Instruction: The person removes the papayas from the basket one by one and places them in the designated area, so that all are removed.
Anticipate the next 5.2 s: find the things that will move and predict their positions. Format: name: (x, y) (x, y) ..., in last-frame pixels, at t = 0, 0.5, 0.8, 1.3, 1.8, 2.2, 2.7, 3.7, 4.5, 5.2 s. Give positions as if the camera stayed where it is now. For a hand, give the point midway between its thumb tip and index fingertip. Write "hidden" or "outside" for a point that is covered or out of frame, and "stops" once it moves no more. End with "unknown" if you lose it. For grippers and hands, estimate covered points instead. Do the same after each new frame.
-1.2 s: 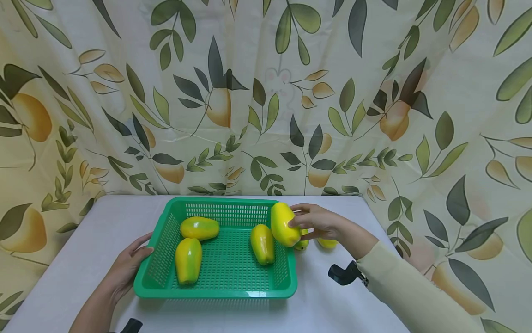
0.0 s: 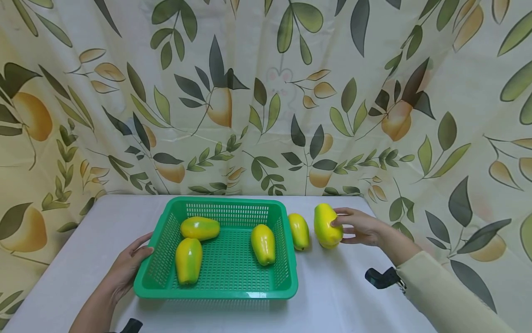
yellow-green papaya: (327, 225) (343, 222) (349, 224) (353, 230) (351, 233) stops
right hand: (341, 218) (356, 217) (362, 219) (365, 224) (363, 227) (363, 228) (362, 229) (365, 228) (333, 203) (273, 223)

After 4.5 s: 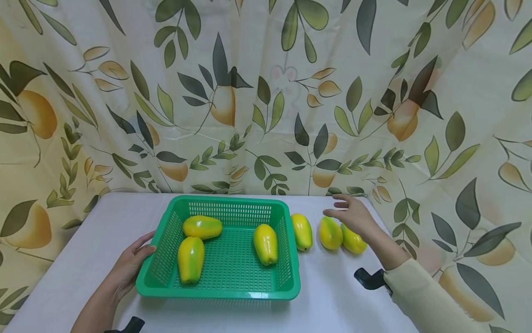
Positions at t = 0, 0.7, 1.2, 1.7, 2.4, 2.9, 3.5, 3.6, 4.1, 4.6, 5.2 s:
right hand: (337, 203) (276, 223) (273, 226) (270, 236) (271, 237) (269, 235) (268, 235) (268, 234) (268, 231) (270, 230) (278, 229)

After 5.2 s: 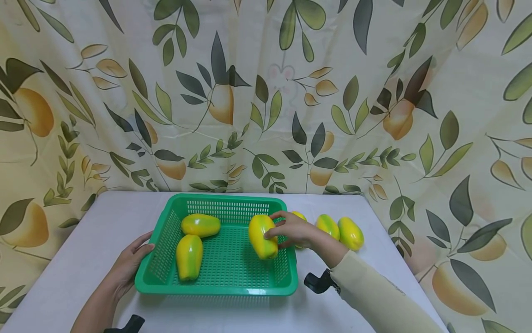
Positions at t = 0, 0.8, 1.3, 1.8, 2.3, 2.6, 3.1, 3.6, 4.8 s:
yellow-green papaya: (263, 237) (278, 241) (287, 244) (294, 247) (304, 251) (307, 255) (313, 265) (310, 273) (311, 277)
right hand: (276, 226) (293, 230) (303, 234) (311, 237) (322, 242) (327, 246) (331, 256) (327, 263) (326, 268)

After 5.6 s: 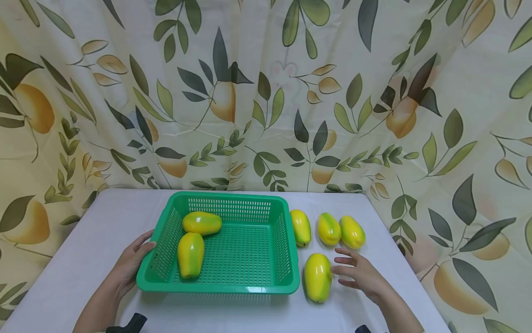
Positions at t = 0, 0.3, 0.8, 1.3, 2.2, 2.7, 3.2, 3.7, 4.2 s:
right hand: (341, 258) (334, 234) (275, 207) (234, 207) (208, 217) (207, 221) (208, 221) (209, 221) (214, 215)

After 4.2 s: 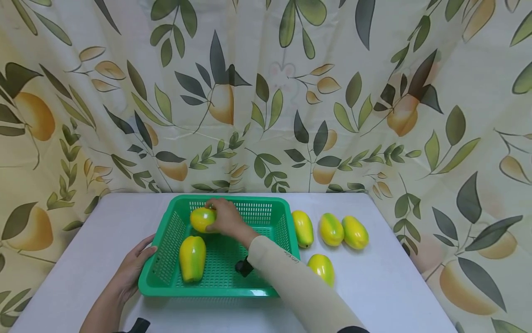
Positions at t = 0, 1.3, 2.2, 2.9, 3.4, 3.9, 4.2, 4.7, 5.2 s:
yellow-green papaya: (205, 220) (221, 222) (234, 233) (247, 238) (255, 242) (262, 244) (268, 244) (276, 244) (286, 247)
right hand: (215, 218) (230, 215) (245, 226) (260, 229) (269, 233) (277, 234) (283, 234) (291, 232) (301, 234)

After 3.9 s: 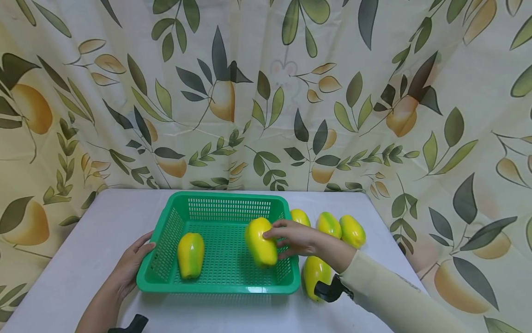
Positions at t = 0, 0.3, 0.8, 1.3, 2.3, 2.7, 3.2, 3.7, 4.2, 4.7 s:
yellow-green papaya: (261, 241) (267, 242) (275, 242) (285, 245) (316, 250) (328, 254) (337, 257) (343, 262) (345, 265) (344, 269)
right hand: (276, 232) (282, 232) (290, 230) (300, 232) (331, 238) (343, 242) (353, 246) (361, 250) (362, 254) (360, 257)

